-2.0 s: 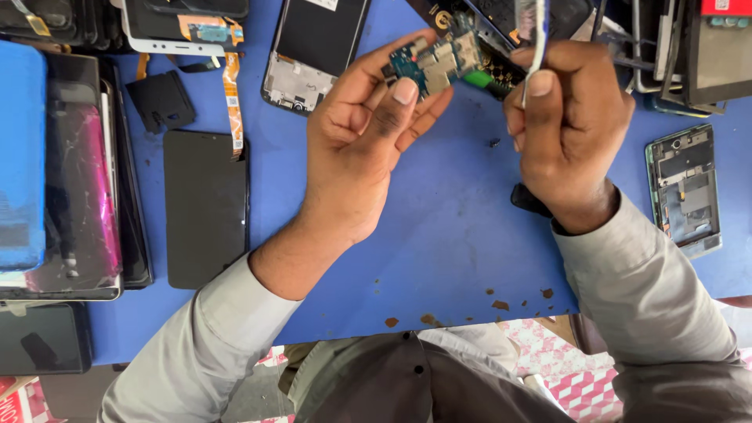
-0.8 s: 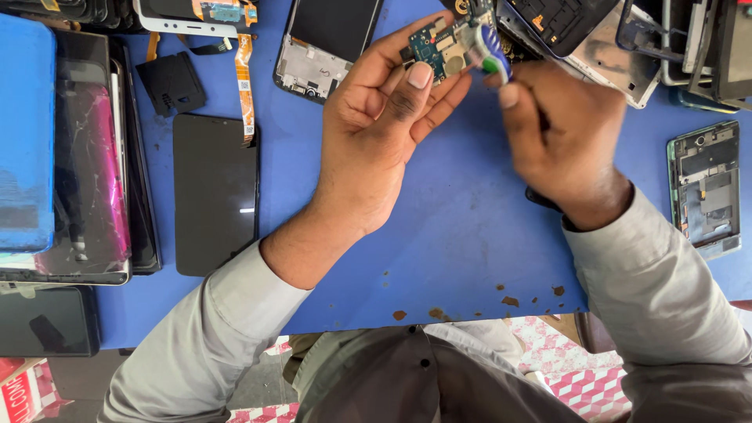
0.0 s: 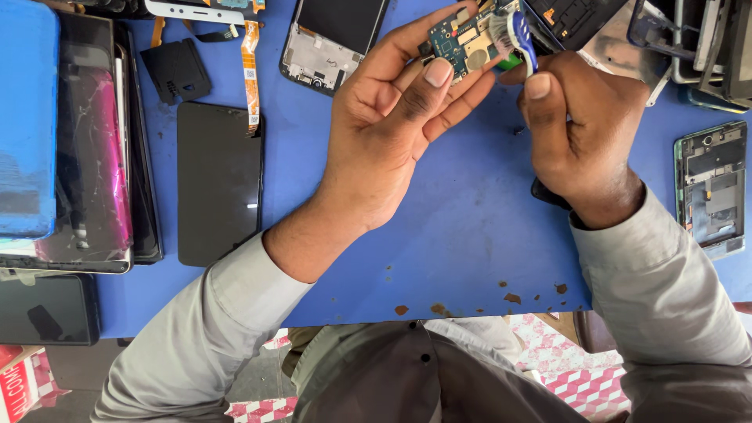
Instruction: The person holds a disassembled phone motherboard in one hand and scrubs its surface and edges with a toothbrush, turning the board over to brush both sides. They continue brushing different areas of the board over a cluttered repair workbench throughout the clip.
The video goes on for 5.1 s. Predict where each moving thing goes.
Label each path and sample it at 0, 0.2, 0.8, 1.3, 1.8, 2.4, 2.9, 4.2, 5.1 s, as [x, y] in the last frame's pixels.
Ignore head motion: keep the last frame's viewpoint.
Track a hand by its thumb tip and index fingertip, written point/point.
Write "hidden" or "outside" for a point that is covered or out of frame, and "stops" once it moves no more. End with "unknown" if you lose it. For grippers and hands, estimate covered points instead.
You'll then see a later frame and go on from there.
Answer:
phone motherboard: [468, 39] [464, 39] [459, 34] [458, 38] [454, 42] [457, 40] [466, 48] [476, 53] [471, 59]
toothbrush with blue head and pink handle: [529, 63] [527, 61] [543, 57] [512, 72] [509, 78] [531, 104] [524, 112] [510, 89] [514, 88]
left hand: [436, 71]/[455, 31] [433, 67]/[456, 29] [429, 63]/[443, 32] [431, 65]/[448, 35] [426, 66]/[446, 37] [422, 55]/[444, 38] [438, 62]/[461, 53] [469, 85]/[467, 55] [481, 100]/[469, 49]
right hand: [534, 73]/[521, 91] [536, 68]/[524, 90] [529, 79]/[542, 72] [502, 77]/[522, 85] [491, 84]/[512, 88] [553, 79]/[519, 108] [546, 86]/[507, 130] [503, 98]/[494, 115] [502, 96]/[506, 113]

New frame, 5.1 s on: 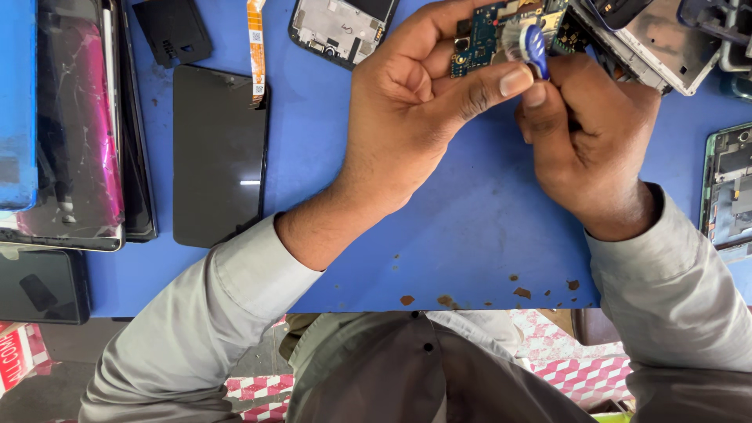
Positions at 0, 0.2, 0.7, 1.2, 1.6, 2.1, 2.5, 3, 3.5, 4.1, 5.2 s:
phone motherboard: [498, 33] [506, 30] [508, 28] [507, 27] [502, 31] [503, 29] [493, 23] [486, 24] [486, 34] [497, 32] [488, 20]
toothbrush with blue head and pink handle: [542, 68] [539, 72] [532, 70] [534, 68] [529, 73] [526, 76] [522, 69] [535, 64] [541, 64] [537, 66] [587, 102]
left hand: [506, 80]/[497, 22] [504, 69]/[499, 14] [489, 61]/[497, 16] [484, 57]/[496, 18] [498, 73]/[496, 20] [484, 62]/[494, 20] [484, 53]/[486, 18] [483, 47]/[490, 15] [507, 67]/[497, 16] [506, 57]/[506, 23] [472, 30]/[485, 5]
right hand: [529, 76]/[529, 96] [525, 80]/[528, 96] [526, 79]/[523, 103] [526, 78]/[520, 100] [515, 79]/[523, 101] [512, 85]/[524, 105] [512, 80]/[523, 76] [517, 75]/[524, 78] [523, 72]/[532, 79] [525, 76]/[523, 96] [670, 64]/[555, 121]

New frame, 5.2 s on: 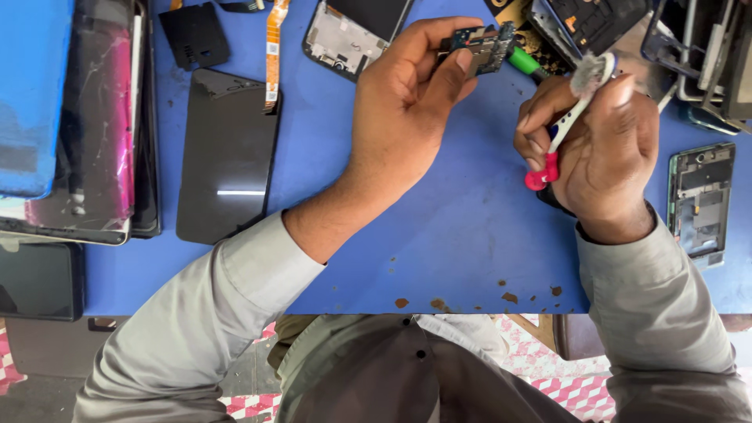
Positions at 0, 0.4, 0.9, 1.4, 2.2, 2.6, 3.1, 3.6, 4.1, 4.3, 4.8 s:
phone motherboard: [479, 47] [478, 52] [479, 55] [484, 57] [483, 56] [487, 58] [511, 65] [488, 33] [492, 51] [489, 50] [484, 57]
toothbrush with blue head and pink handle: [566, 122] [585, 132] [580, 134] [626, 103] [642, 90] [640, 97] [588, 108] [571, 73] [515, 65] [511, 65] [502, 75]
left hand: [465, 55]/[476, 34] [465, 58]/[476, 36] [464, 61]/[478, 41] [467, 64]/[479, 42] [464, 62]/[479, 41] [467, 63]/[481, 42] [479, 73]/[497, 52] [462, 48]/[475, 28] [471, 57]/[487, 34] [466, 60]/[483, 36] [459, 55]/[471, 38]
right hand: [637, 91]/[538, 139] [692, 87]/[561, 160] [646, 103]/[548, 108] [712, 72]/[628, 66] [674, 85]/[653, 84] [640, 98]/[636, 100] [546, 99]/[578, 90] [567, 87]/[570, 37] [537, 84]/[534, 59] [539, 93]/[523, 68] [533, 92]/[520, 80]

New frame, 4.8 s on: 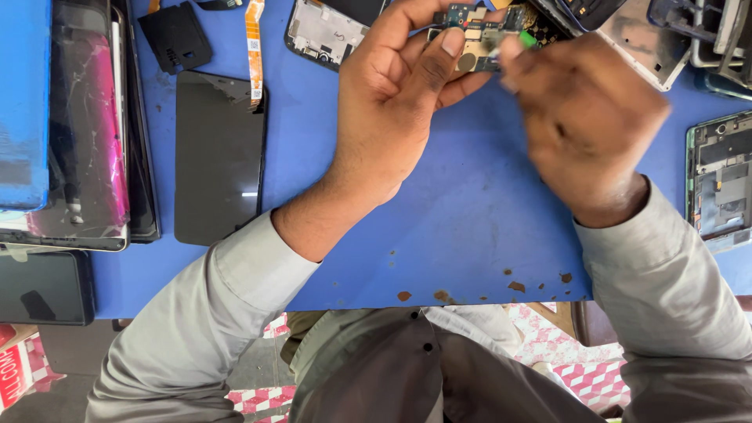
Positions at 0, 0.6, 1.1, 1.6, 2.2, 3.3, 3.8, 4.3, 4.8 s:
phone motherboard: [478, 36] [474, 42] [462, 28] [467, 29] [478, 27] [493, 13] [491, 18] [501, 29] [500, 35]
toothbrush with blue head and pink handle: [498, 54] [504, 50] [480, 58] [480, 68] [525, 76] [532, 66] [559, 41] [526, 72] [546, 52]
left hand: [451, 36]/[463, 17] [451, 33]/[443, 11] [460, 39]/outside [460, 38]/[444, 29] [460, 36]/[451, 5] [456, 40]/[479, 21] [480, 63]/[487, 36] [491, 67]/[494, 46] [487, 74]/[490, 56]
right hand: [533, 70]/[517, 58] [527, 66]/[512, 57] [509, 74]/[502, 65] [492, 79]/[496, 74] [519, 71]/[554, 41] [518, 68]/[548, 72] [544, 59]/[565, 63] [534, 70]/[559, 78] [539, 73]/[561, 73]

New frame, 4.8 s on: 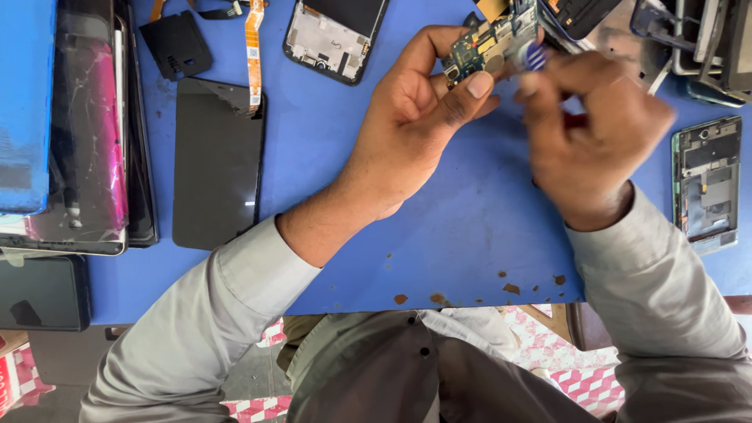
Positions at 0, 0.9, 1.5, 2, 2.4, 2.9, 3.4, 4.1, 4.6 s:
phone motherboard: [491, 43] [484, 38] [476, 28] [485, 41] [480, 36] [478, 26] [492, 42] [470, 23] [480, 41]
toothbrush with blue head and pink handle: [536, 60] [545, 50] [548, 49] [527, 60] [517, 72] [526, 59] [529, 61] [516, 66] [519, 67]
left hand: [479, 81]/[482, 64] [472, 78]/[473, 58] [467, 69]/[466, 49] [478, 80]/[470, 59] [477, 75]/[471, 54] [469, 66]/[465, 48] [481, 77]/[477, 64] [460, 61]/[461, 42] [478, 73]/[472, 66]
right hand: [529, 81]/[550, 81] [535, 73]/[550, 69] [542, 70]/[558, 74] [521, 69]/[541, 75] [518, 78]/[530, 79] [519, 70]/[540, 77] [525, 74]/[545, 79] [510, 70]/[533, 75] [519, 79]/[533, 79]

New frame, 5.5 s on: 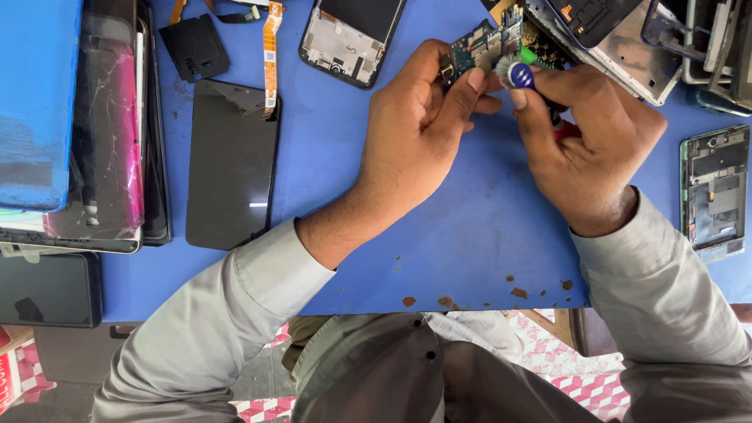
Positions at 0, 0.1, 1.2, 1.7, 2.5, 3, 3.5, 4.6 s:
toothbrush with blue head and pink handle: [528, 81] [527, 80] [523, 74] [526, 76] [521, 85] [524, 76] [504, 97] [544, 66]
left hand: [479, 73]/[475, 80] [479, 74]/[475, 79] [478, 74]/[477, 77] [475, 79]/[470, 86] [476, 77]/[483, 92] [478, 81]/[488, 88] [473, 89]/[481, 101] [479, 97]/[481, 112]

